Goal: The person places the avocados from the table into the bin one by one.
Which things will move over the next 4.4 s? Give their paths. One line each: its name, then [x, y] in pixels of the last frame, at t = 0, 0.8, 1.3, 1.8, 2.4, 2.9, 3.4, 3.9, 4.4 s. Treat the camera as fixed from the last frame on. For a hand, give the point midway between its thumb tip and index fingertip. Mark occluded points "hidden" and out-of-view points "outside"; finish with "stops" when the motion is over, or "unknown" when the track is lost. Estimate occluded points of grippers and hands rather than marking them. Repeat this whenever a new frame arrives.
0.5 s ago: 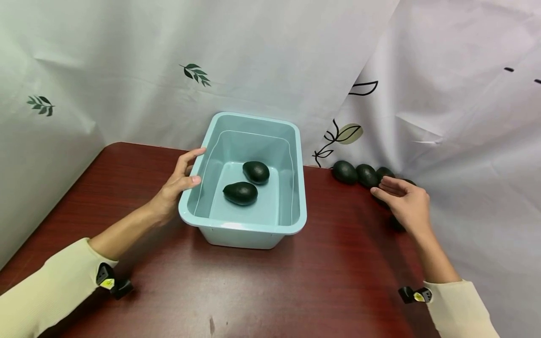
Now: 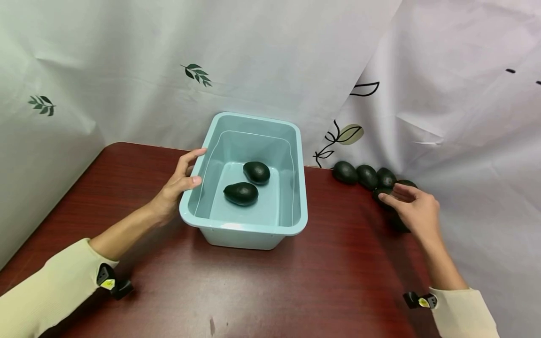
dark green avocado: [402, 222] [402, 222] [402, 220] [403, 220] [407, 222] [411, 218] [414, 216] [417, 214] [419, 216]
right hand: [387, 190] [413, 209] [408, 226] [408, 224] [410, 227] [415, 219] [416, 219] [417, 218] [418, 223]

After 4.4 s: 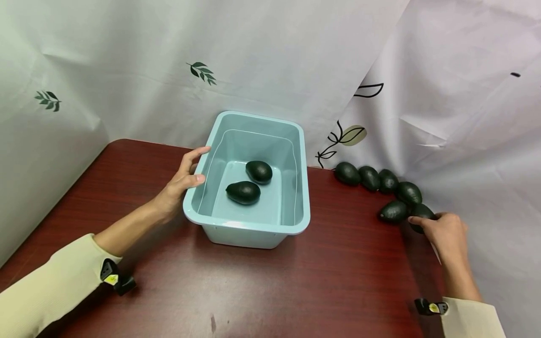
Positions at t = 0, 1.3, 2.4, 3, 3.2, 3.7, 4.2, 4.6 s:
dark green avocado: [422, 218] [427, 202] [401, 181] [379, 173] [372, 171] [362, 165] [352, 164] [349, 163]
right hand: [420, 224] [426, 209] [403, 180] [378, 173] [372, 171] [362, 166] [352, 165] [348, 164]

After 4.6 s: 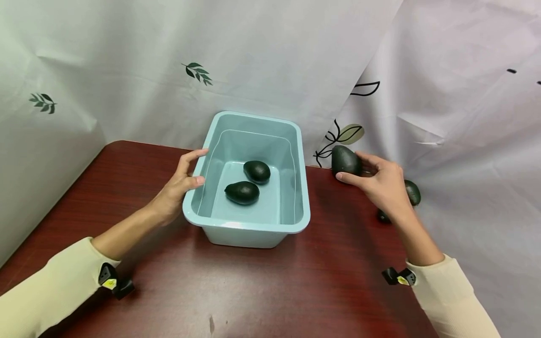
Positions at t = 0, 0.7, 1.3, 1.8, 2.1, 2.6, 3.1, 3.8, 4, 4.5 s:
dark green avocado: [346, 161] [345, 160] [333, 152] [324, 147] [319, 145] [304, 144] [292, 143] [277, 141] [264, 170] [264, 170]
right hand: [345, 163] [343, 162] [331, 153] [321, 147] [316, 146] [301, 145] [289, 143] [272, 140] [271, 139] [279, 142]

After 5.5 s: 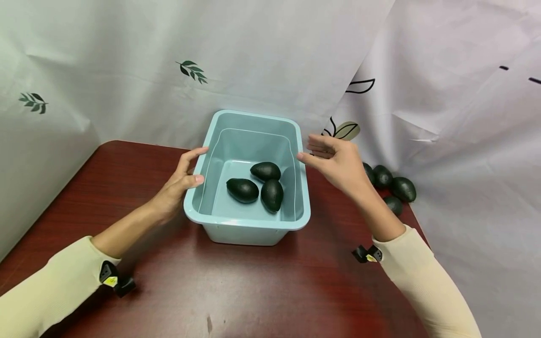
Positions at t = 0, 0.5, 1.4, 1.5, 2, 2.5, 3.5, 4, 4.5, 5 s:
right hand: [300, 146] [312, 155] [329, 170] [332, 171] [339, 177] [347, 181] [375, 192] [386, 195] [402, 200] [415, 208]

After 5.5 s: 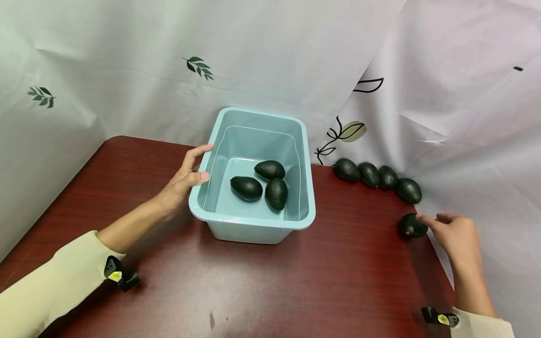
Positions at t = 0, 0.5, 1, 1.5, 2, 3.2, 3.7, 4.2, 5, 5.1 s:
dark green avocado: [413, 225] [413, 225] [402, 220] [390, 212] [382, 208] [375, 185] [367, 172] [359, 160] [347, 150] [345, 148]
right hand: [433, 217] [419, 226] [406, 220] [397, 212] [385, 206] [378, 183] [369, 170] [361, 157] [347, 147] [345, 146]

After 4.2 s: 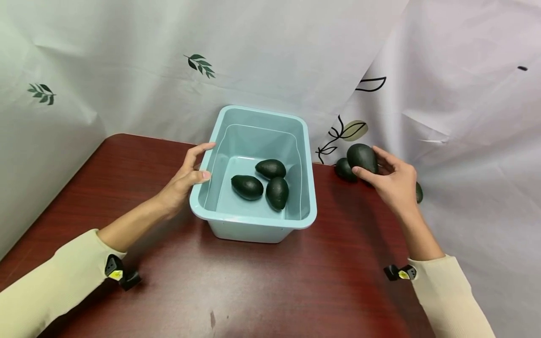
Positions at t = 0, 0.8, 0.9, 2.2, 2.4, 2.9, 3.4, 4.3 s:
dark green avocado: [362, 160] [350, 149] [347, 148] [319, 138] [313, 137] [304, 141] [293, 145] [239, 160]
right hand: [363, 157] [349, 146] [347, 145] [318, 135] [311, 135] [301, 139] [290, 142] [303, 147]

